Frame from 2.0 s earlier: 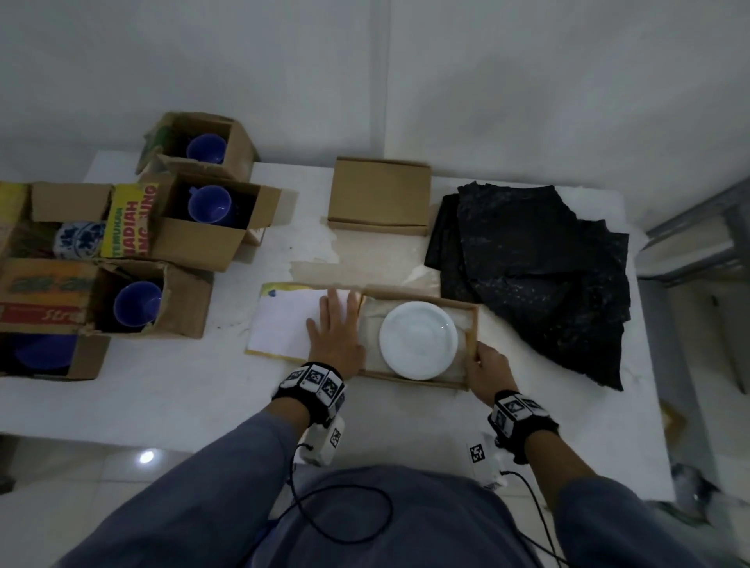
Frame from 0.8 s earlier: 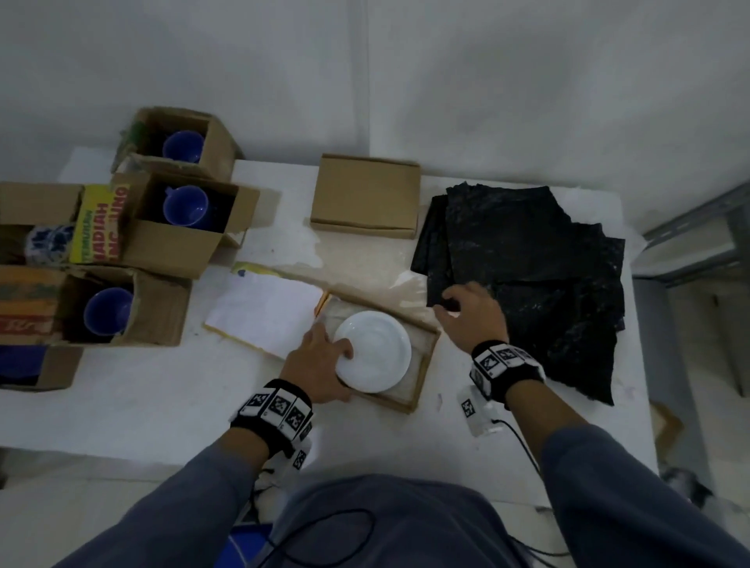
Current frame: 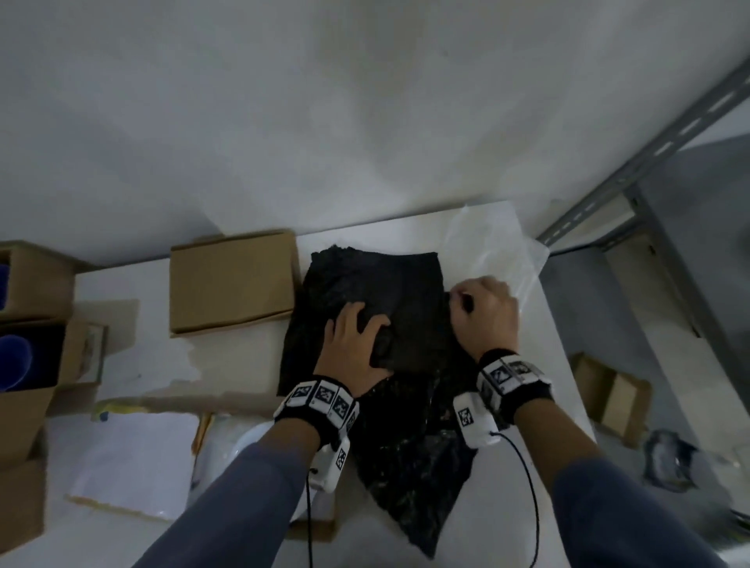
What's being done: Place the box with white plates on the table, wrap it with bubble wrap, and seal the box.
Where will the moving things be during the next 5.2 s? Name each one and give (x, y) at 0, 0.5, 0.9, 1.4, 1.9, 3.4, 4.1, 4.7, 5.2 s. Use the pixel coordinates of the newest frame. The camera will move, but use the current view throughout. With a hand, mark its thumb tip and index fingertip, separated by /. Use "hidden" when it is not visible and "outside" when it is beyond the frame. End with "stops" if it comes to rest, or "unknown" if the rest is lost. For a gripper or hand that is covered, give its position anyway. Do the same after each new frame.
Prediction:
black bubble wrap sheets: (389, 369) (396, 368) (409, 384) (376, 373) stops
clear bubble wrap sheet: (495, 248) (481, 238) (370, 237) (254, 377) (192, 449) (205, 516) (230, 517) (231, 512) (250, 490)
left hand: (391, 368)/(386, 323) (394, 368)/(385, 321) (367, 298)/(322, 263) (205, 354)/(194, 321) (157, 399)/(158, 380) (167, 454)/(152, 443) (180, 444)/(183, 454) (188, 447)/(192, 460) (241, 487)/(254, 434)
right hand: (453, 295)/(456, 294) (483, 263)/(504, 239) (419, 250)/(407, 213) (301, 341)/(293, 310) (258, 430)/(243, 422) (267, 444)/(280, 437) (314, 432)/(308, 422) (319, 450)/(316, 451) (318, 431)/(333, 428)

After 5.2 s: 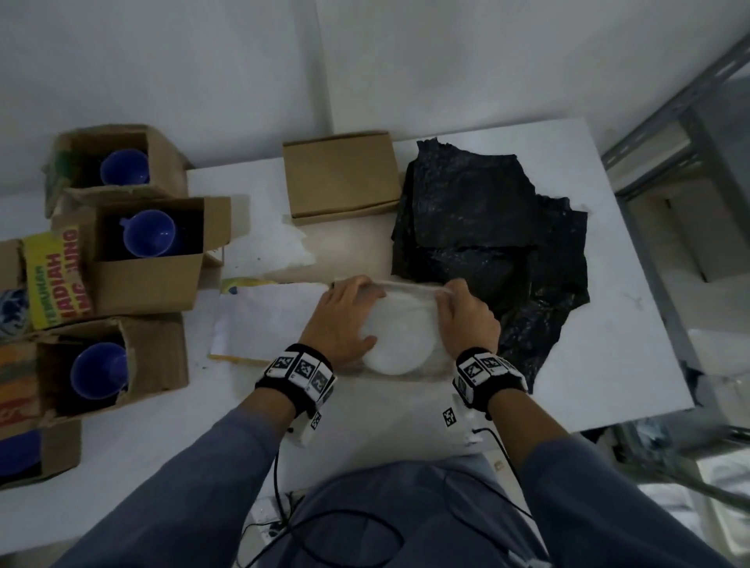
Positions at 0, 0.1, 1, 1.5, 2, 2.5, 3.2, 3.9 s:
left hand: (374, 340)/(382, 299) (369, 343)/(379, 295) (374, 367)/(373, 296) (370, 368)/(374, 293) (360, 359)/(373, 290) (377, 367)/(378, 289) (377, 370)/(383, 293) (382, 371)/(383, 290)
right hand: (441, 293)/(450, 295) (441, 301)/(456, 289) (397, 347)/(418, 296) (393, 339)/(419, 304) (414, 361)/(416, 292) (412, 364)/(413, 296) (409, 368)/(407, 299) (415, 384)/(403, 370)

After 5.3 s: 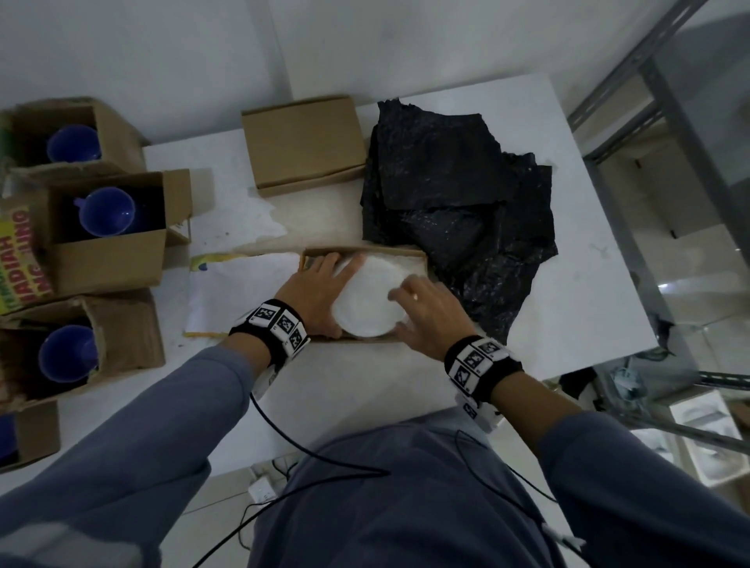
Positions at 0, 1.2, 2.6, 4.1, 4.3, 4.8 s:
left hand: (342, 335)/(356, 256) (346, 328)/(346, 255) (377, 333)/(360, 259) (293, 321)/(280, 314) (335, 322)/(319, 315) (355, 326)/(351, 308)
right hand: (399, 329)/(396, 301) (397, 324)/(395, 259) (358, 334)/(389, 256) (381, 299)/(394, 283) (360, 271)/(363, 245) (405, 274)/(410, 243)

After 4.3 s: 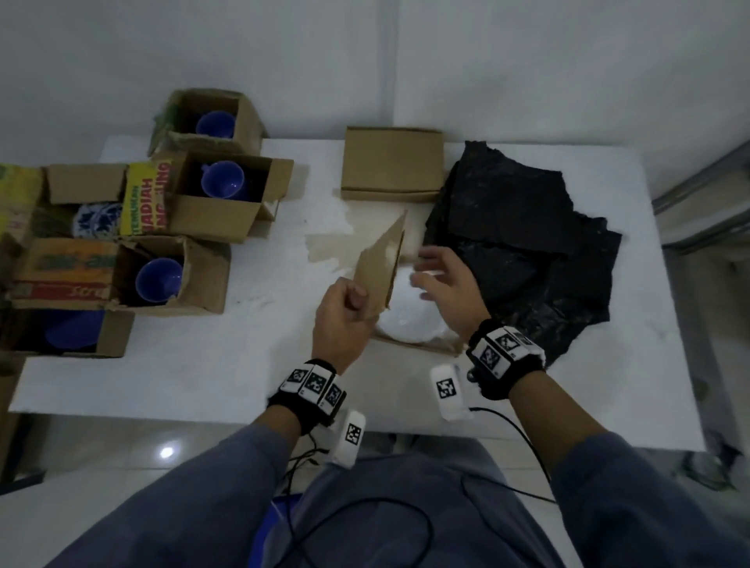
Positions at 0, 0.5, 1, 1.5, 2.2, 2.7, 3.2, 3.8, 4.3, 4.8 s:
cardboard box with white plate: (404, 305) (413, 299) (414, 300) (414, 302) (361, 308) stops
left hand: (374, 316)/(363, 304) (391, 326)/(393, 308) (418, 342)/(410, 302) (403, 350)/(443, 269) (357, 358)/(376, 285) (361, 361)/(376, 289) (386, 359)/(401, 295) stops
right hand: (410, 274)/(419, 254) (450, 288)/(462, 263) (466, 297)/(464, 299) (466, 309)/(467, 309) (415, 308)/(417, 311) (418, 308)/(416, 310) (421, 309)/(416, 312) (418, 309)/(420, 311) (420, 312)/(412, 303) (420, 299)/(439, 290)

